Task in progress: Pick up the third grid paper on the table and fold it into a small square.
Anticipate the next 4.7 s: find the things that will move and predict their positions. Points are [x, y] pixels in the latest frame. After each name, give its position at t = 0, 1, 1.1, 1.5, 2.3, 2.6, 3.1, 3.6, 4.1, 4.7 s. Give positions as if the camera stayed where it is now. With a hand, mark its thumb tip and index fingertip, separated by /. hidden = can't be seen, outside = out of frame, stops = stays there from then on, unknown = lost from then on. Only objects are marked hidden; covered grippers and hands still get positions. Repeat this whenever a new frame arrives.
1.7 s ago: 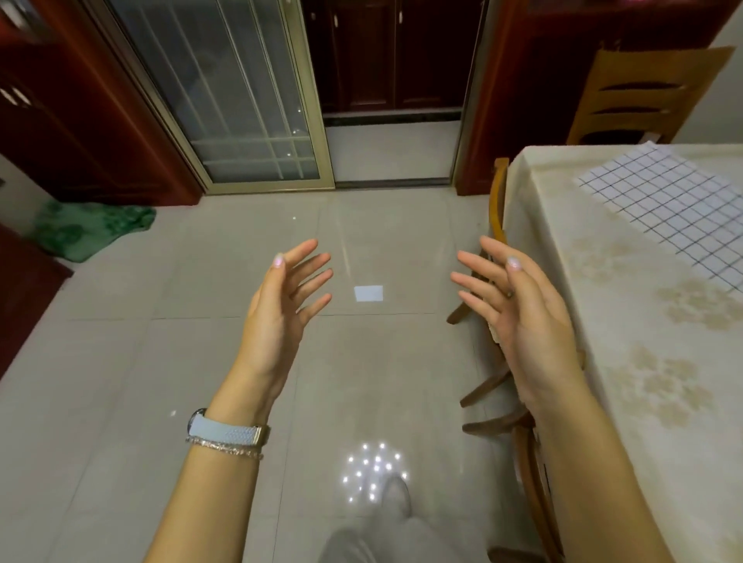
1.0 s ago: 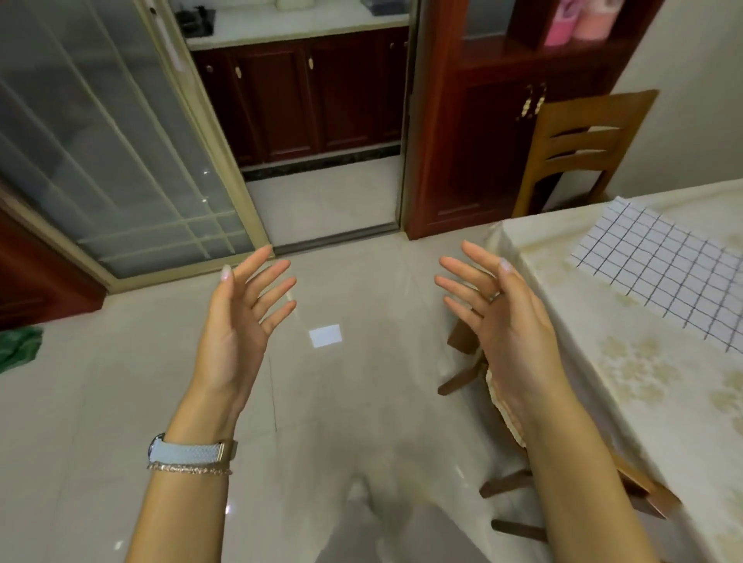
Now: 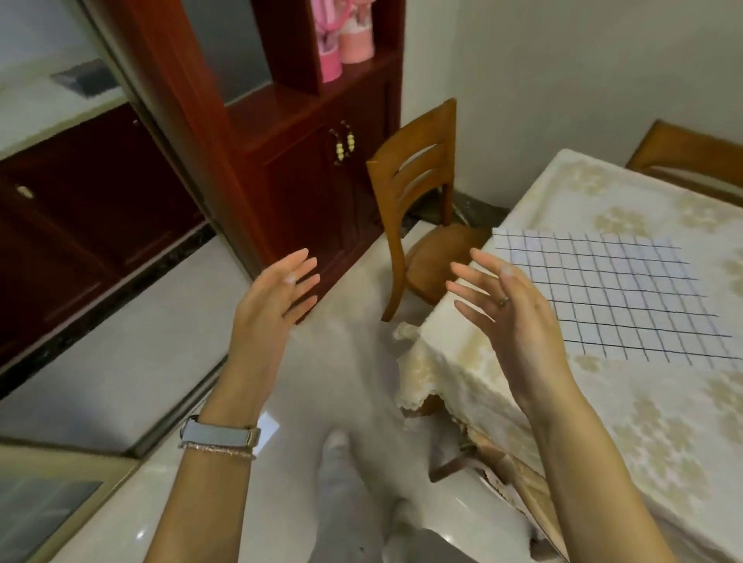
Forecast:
white grid paper: [609, 297] [609, 297] [609, 297] [589, 292] [600, 296] [601, 295] [582, 286] [556, 306] [555, 331] [554, 340]
left hand: [298, 270]/[305, 250] [482, 255]/[512, 249] [490, 260]/[520, 256] [489, 281]/[520, 279] [496, 291]/[521, 292] [515, 262]/[517, 262] [508, 245]/[516, 244] [493, 244]/[509, 237] [570, 248]/[566, 250] [578, 265]/[574, 260]
right hand: [504, 267]/[472, 254] [529, 293]/[554, 280] [529, 307]/[550, 289] [509, 337]/[528, 317] [540, 321]/[545, 320] [565, 325]/[567, 322] [547, 326]/[559, 326] [551, 358]/[559, 346] [628, 369]/[619, 373] [636, 379]/[648, 391]

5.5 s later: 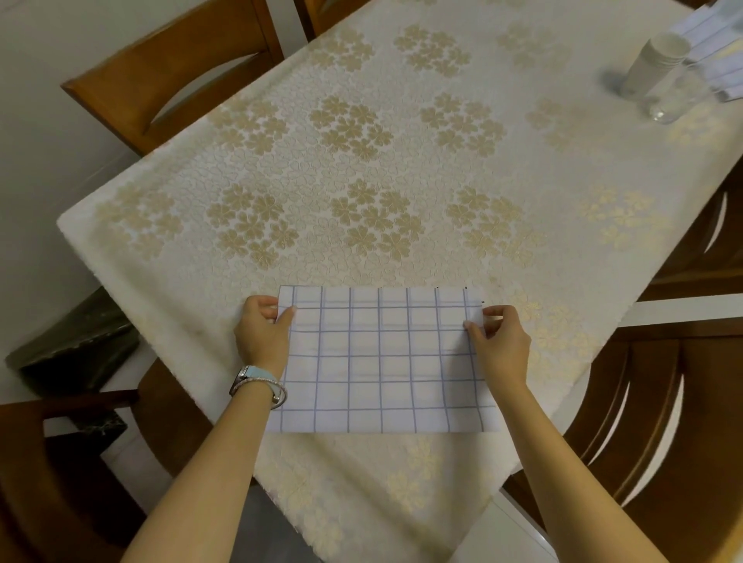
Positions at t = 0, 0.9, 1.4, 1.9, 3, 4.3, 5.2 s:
white grid paper: [381, 358] [381, 354] [380, 355] [380, 355] [380, 360] [369, 421] [348, 400]
left hand: [292, 307]/[276, 302] [367, 404]/[365, 369] [366, 413]/[344, 367] [310, 418]/[298, 372] [463, 446]/[462, 404] [352, 534]/[392, 494] [320, 472]/[323, 468]
right hand: [470, 322]/[486, 313] [389, 392]/[391, 355] [382, 402]/[392, 357] [427, 399]/[436, 354] [495, 426]/[505, 409] [469, 454]/[464, 449] [411, 376]/[408, 375]

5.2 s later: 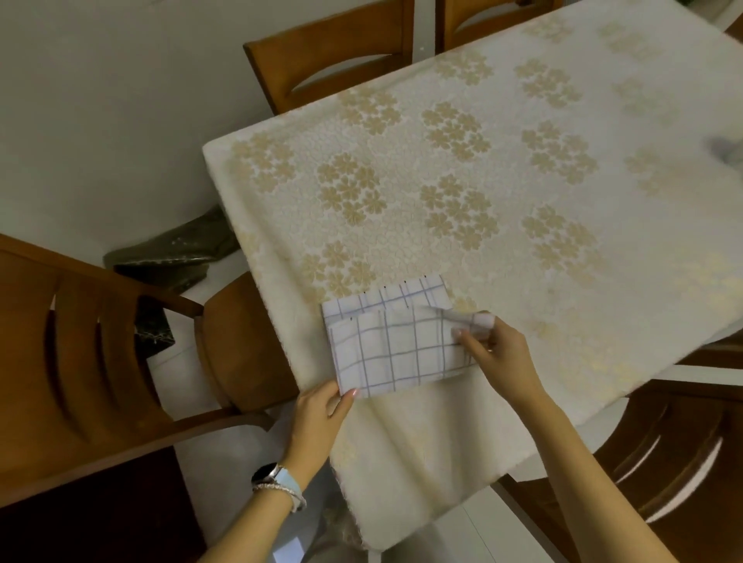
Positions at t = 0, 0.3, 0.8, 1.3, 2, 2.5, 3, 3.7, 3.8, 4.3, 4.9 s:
white grid paper: [397, 339] [392, 327] [387, 329] [386, 329] [386, 330] [387, 330] [385, 331] [383, 325] [388, 319] [396, 332] [398, 341]
left hand: [357, 390]/[357, 393] [342, 367]/[340, 386] [340, 374]/[336, 390] [364, 349]/[370, 329] [380, 349]/[345, 309] [333, 355]/[316, 339] [341, 362]/[343, 364] [380, 356]/[375, 353] [392, 359]/[390, 347] [397, 393]/[411, 350] [381, 398]/[382, 395]
right hand: [458, 334]/[456, 331] [433, 294]/[451, 301] [424, 295]/[437, 282] [409, 317]/[404, 296] [408, 331]/[413, 297] [408, 346]/[403, 314] [402, 354]/[400, 322] [372, 374]/[377, 336] [376, 374]/[380, 340] [436, 321]/[423, 340] [431, 365]/[432, 374]

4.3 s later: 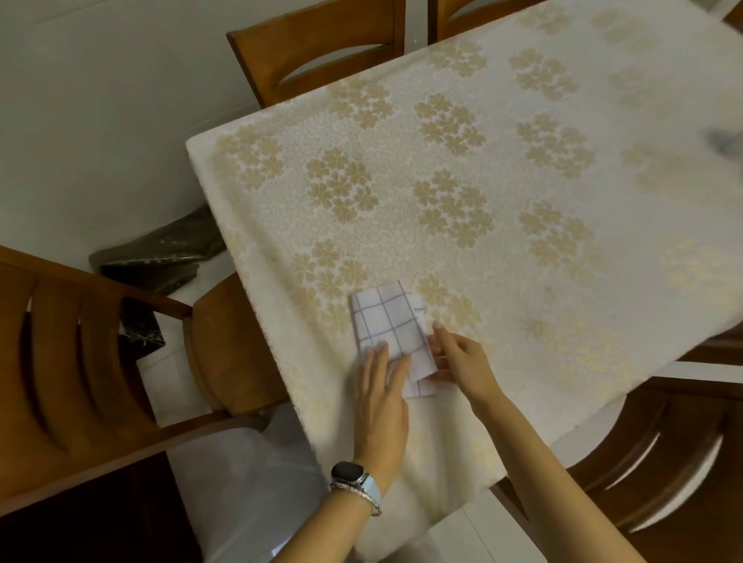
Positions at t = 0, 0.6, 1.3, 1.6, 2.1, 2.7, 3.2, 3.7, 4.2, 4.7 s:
white grid paper: [392, 337] [395, 346] [395, 347] [394, 346] [392, 346] [399, 348] [407, 354] [452, 395] outside outside
left hand: [393, 400]/[408, 355] [376, 406]/[377, 403] [400, 368]/[383, 326] [413, 390]/[384, 327] [375, 342]/[361, 317] [376, 346]/[381, 348] [380, 347]/[381, 334] [410, 366]/[423, 350] outside outside
right hand: [434, 326]/[421, 345] [429, 371]/[430, 381] [425, 374]/[431, 351] [407, 349]/[410, 313] [405, 354]/[414, 314] [423, 357]/[432, 327] [429, 347]/[418, 341] [501, 399]/[493, 374] outside unknown

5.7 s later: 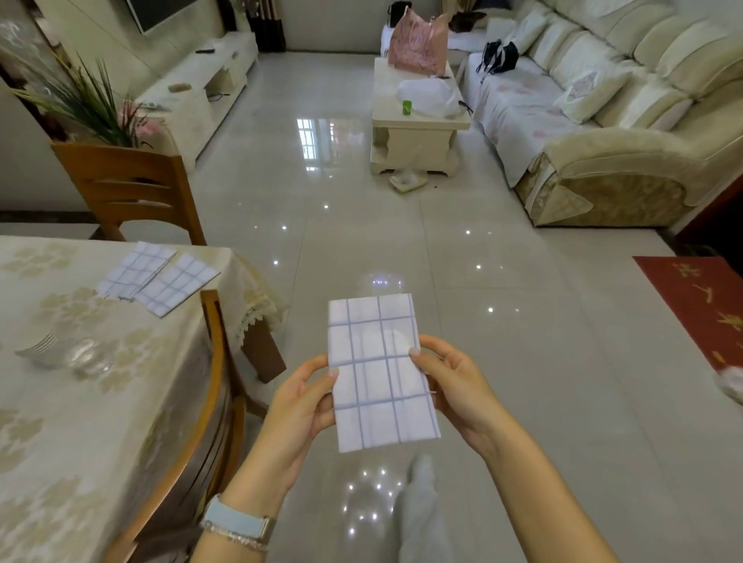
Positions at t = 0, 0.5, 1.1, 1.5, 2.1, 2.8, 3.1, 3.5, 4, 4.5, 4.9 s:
white grid paper: [380, 371] [372, 222] [288, 140] [229, 123] [149, 147] [84, 223] [80, 254] stops
folded white grid paper: [176, 284] [176, 284] [176, 284] [176, 284] [176, 284] [176, 284] [176, 284] [176, 284] [176, 284] [179, 279] [190, 275]
left hand: [337, 368]/[346, 355] [346, 210]/[348, 210] [261, 134]/[266, 130] [206, 119]/[210, 119] [141, 142]/[144, 143] [89, 221]/[88, 224] [91, 251]/[89, 254] [91, 253]/[86, 260] [175, 269]/[174, 279] [185, 281]/[187, 288] [200, 272]/[205, 275]
right hand: [411, 351]/[400, 341] [392, 197]/[381, 196] [297, 112]/[288, 115] [229, 93]/[221, 95] [129, 121]/[125, 126] [62, 204]/[52, 212] [55, 237]/[45, 249] [61, 242]/[49, 252] [122, 238]/[109, 241] [156, 256]/[146, 269] [159, 258]/[153, 269]

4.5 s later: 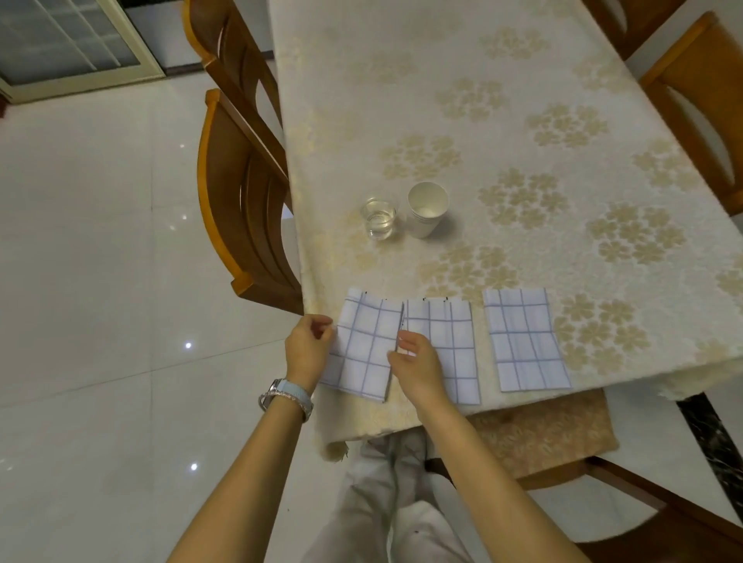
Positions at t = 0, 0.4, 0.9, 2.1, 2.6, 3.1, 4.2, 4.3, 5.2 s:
white grid paper: [525, 338] [525, 338] [525, 338] [525, 338] [525, 338] [525, 338] [515, 341] [516, 341] [490, 352]
folded white grid paper: [363, 345] [358, 361] [353, 375] [341, 372] stops
folded white grid paper: [447, 348] [447, 348] [447, 348] [434, 350] [439, 357] [421, 366] [410, 352] stops
left hand: [330, 325]/[328, 321] [328, 355]/[324, 357] [323, 373]/[316, 374] [385, 349]/[388, 342] [405, 342]/[401, 343] [386, 356]/[383, 358] [477, 330]/[473, 323] [483, 330]/[478, 326] [457, 342]/[457, 342]
right hand: [391, 351]/[399, 332] [392, 354]/[393, 338] [384, 368]/[383, 354] [458, 340]/[465, 313] [469, 346]/[466, 321] [453, 350]/[450, 327] [551, 332]/[560, 317] [557, 338]/[566, 323] [527, 350]/[529, 330]

